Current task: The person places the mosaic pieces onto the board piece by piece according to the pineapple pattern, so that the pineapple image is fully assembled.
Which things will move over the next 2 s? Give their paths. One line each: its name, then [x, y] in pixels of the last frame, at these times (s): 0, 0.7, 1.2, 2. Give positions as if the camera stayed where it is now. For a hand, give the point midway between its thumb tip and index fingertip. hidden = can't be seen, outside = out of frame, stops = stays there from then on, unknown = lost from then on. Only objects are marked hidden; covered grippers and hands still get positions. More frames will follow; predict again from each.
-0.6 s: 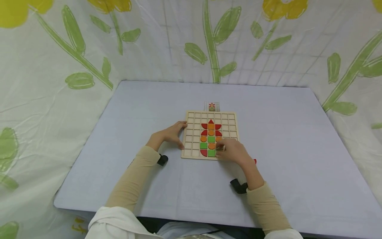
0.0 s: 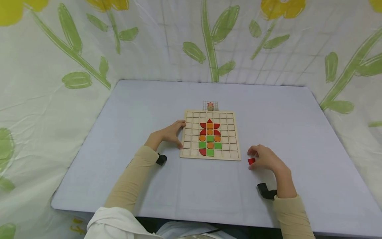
red quarter-circle mosaic piece: [251, 161] [250, 157] [232, 152] [218, 152]
right hand: [247, 162] [245, 161] [227, 155] [214, 155]

